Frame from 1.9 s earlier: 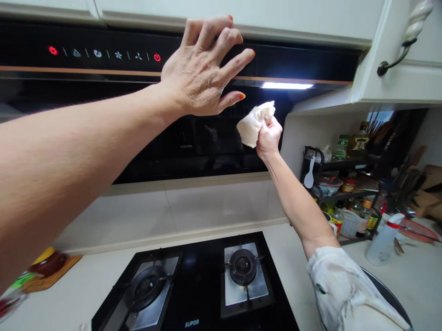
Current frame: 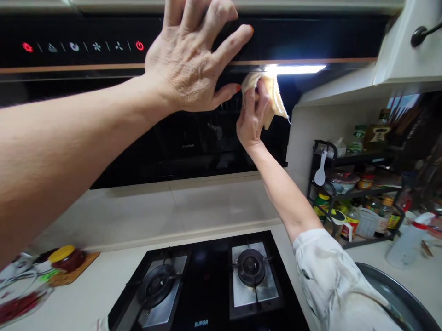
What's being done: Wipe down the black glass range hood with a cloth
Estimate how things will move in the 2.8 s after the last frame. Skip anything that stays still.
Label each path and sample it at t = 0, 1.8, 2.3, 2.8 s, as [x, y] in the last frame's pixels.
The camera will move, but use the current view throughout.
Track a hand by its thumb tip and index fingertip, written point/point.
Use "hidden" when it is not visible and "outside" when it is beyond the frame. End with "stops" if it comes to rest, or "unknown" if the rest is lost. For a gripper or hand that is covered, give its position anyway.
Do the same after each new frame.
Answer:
beige cleaning cloth: [269, 96] [227, 114] [326, 103] hidden
left hand: [235, 93]/[249, 26] [237, 81]/[249, 37] [238, 80]/[252, 34] [234, 87]/[252, 35]
right hand: [239, 102]/[236, 90] [241, 56]/[233, 79] [350, 65]/[326, 82] unknown

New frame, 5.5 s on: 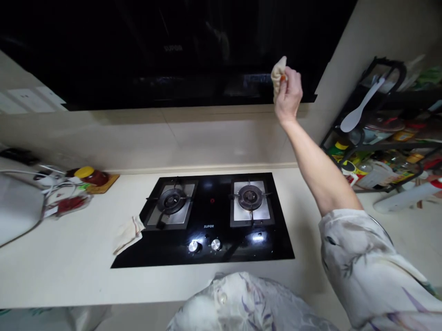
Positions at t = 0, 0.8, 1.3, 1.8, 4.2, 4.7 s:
beige cleaning cloth: [278, 76] [234, 136] [257, 185] [247, 215] hidden hidden
right hand: [284, 75]/[278, 70] [228, 116]/[226, 120] [263, 156]/[266, 163] [247, 213]/[248, 202] [386, 168]/[382, 150] unknown

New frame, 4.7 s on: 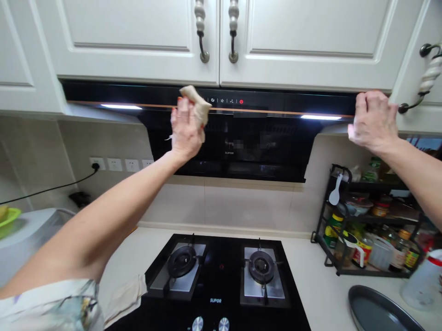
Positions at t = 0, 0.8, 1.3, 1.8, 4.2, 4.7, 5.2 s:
beige cleaning cloth: [197, 105] [257, 105] [117, 102] [195, 102] [258, 179] [272, 180] [262, 182]
left hand: [205, 124]/[193, 102] [248, 114]/[253, 100] [111, 104]/[125, 108] [209, 118]/[190, 99] [259, 176]/[259, 171] [272, 179]/[273, 175] [263, 180]/[264, 176]
right hand: [348, 113]/[364, 103] [334, 116]/[351, 91] [342, 121]/[358, 90] [340, 125]/[353, 94] [330, 103]/[320, 121] [309, 112]/[309, 126] [317, 110]/[307, 123]

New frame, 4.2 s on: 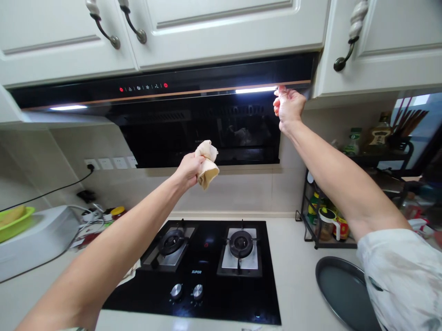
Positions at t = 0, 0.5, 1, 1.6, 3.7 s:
beige cleaning cloth: [207, 165] [217, 165] [209, 167] [214, 166] [197, 111]
left hand: [207, 162]/[208, 157] [217, 164]/[219, 159] [209, 165]/[211, 161] [214, 165]/[215, 161] [184, 93]/[192, 94]
right hand: [274, 73]/[273, 96] [260, 87]/[265, 103] [266, 82]/[264, 100] [241, 86]/[248, 100] [287, 84]/[282, 62]

